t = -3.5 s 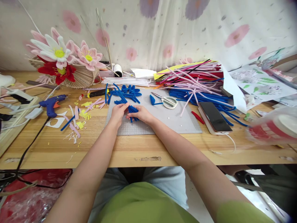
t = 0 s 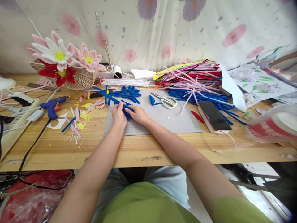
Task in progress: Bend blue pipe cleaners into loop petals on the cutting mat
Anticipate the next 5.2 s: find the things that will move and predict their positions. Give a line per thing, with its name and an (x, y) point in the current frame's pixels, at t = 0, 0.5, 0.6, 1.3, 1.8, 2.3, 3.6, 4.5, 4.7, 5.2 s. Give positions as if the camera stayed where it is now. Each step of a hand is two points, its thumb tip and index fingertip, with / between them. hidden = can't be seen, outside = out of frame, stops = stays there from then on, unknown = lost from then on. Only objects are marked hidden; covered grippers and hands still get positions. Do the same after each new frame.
blue pipe cleaner petal bundle: (126, 108) (124, 108) (126, 108) (126, 106) (131, 106) (123, 108) (130, 109) (135, 105) (130, 109) (130, 108)
left hand: (122, 99)/(120, 105) (121, 99)/(120, 106) (123, 99)/(122, 105) (125, 101)/(123, 106) (132, 101)/(136, 103) (123, 100)/(125, 102) (131, 109)/(131, 108) (135, 107)/(135, 109) (131, 106)/(133, 107) (130, 108)/(130, 108)
right hand: (126, 109)/(126, 113) (125, 110)/(127, 115) (125, 109)/(126, 112) (127, 110)/(127, 115) (129, 106)/(131, 112) (128, 109)/(130, 114) (133, 107)/(132, 107) (134, 103)/(135, 103) (134, 104)/(135, 97) (132, 105)/(131, 105)

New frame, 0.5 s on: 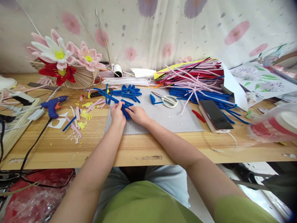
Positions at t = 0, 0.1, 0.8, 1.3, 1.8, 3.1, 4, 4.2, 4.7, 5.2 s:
blue pipe cleaner petal bundle: (124, 107) (126, 107) (126, 105) (131, 105) (123, 107) (130, 108) (135, 104) (130, 108) (130, 107) (134, 104)
left hand: (121, 98)/(120, 105) (123, 98)/(122, 104) (125, 100)/(123, 105) (132, 100)/(136, 102) (123, 99)/(125, 102) (131, 108)/(131, 107) (135, 106)/(135, 108) (132, 105)/(133, 107) (130, 107)/(130, 107) (136, 106)/(137, 108)
right hand: (125, 109)/(127, 114) (125, 108)/(126, 111) (127, 109)/(127, 114) (129, 105)/(131, 111) (128, 108)/(130, 113) (133, 106)/(132, 106) (134, 102)/(135, 102) (134, 103)/(135, 96) (132, 104)/(131, 104) (135, 102)/(137, 104)

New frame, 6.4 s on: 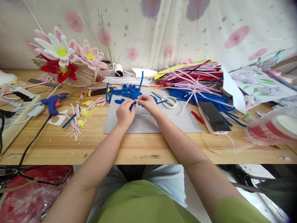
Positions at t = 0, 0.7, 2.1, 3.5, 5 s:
blue pipe cleaner petal bundle: (134, 103) (129, 107) (131, 106) stops
left hand: (135, 105)/(136, 102) (129, 99)/(130, 102) (128, 102)/(130, 101) (129, 102)/(129, 105) (131, 102)/(131, 102)
right hand: (134, 100)/(139, 103) (130, 104)/(130, 105) (131, 106)/(136, 110) (130, 106)/(131, 110) (130, 106)/(131, 110)

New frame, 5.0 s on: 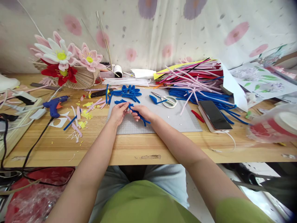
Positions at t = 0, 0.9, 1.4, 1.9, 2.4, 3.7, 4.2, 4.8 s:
blue pipe cleaner petal bundle: (131, 108) (132, 108) (133, 107) (133, 107) (133, 107) (132, 107) (135, 106) (137, 105)
left hand: (131, 102)/(131, 103) (131, 101)/(131, 104) (133, 104)/(131, 105) (133, 105)/(130, 106) (132, 101)/(135, 103) (134, 104)/(135, 110) (134, 107)/(134, 110) (137, 108)/(139, 108)
right hand: (130, 107)/(130, 111) (130, 107)/(131, 111) (132, 108)/(134, 112) (134, 109)/(137, 112) (132, 107)/(133, 111) (133, 102)/(137, 108) (133, 104)/(136, 108) (134, 102)/(136, 105)

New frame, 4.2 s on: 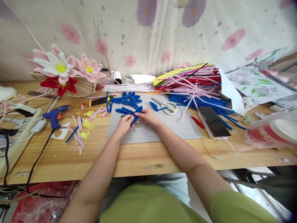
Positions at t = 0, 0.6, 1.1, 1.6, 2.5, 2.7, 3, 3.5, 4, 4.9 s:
blue pipe cleaner petal bundle: (136, 115) (138, 114) (140, 110) (137, 107) (139, 108) (138, 108) (138, 108) (138, 108) (138, 114) (135, 110)
left hand: (136, 116)/(135, 119) (138, 117)/(141, 117) (141, 110)/(142, 112) (139, 110)/(138, 115) (141, 114)/(139, 118) (141, 114)/(140, 118) (140, 114)/(140, 116) (139, 112)/(138, 115) (138, 114)/(139, 116) (135, 111)/(134, 115)
right hand: (134, 113)/(137, 117) (135, 112)/(137, 114) (138, 104)/(140, 108) (133, 107)/(135, 110) (138, 100)/(136, 104) (138, 100)/(138, 104) (142, 96)/(137, 103) (140, 99)/(137, 104) (136, 104)/(135, 110) (135, 108)/(139, 113)

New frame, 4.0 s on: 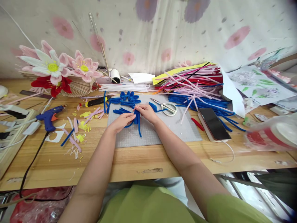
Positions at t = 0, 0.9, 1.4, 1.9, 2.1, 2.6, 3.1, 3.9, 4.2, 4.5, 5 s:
blue pipe cleaner petal bundle: (137, 116) (133, 112) (133, 111) (133, 111) (134, 111) (133, 112) (133, 111) (136, 112) stops
left hand: (137, 116)/(137, 118) (133, 112)/(133, 117) (132, 109)/(133, 116) unknown
right hand: (134, 106)/(134, 112) (134, 110)/(138, 114) (134, 107)/(137, 111) (133, 106)/(137, 111) (133, 108)/(138, 111) (133, 110)/(138, 113) (132, 106)/(137, 111) (135, 105)/(140, 110) (132, 111)/(136, 114) stops

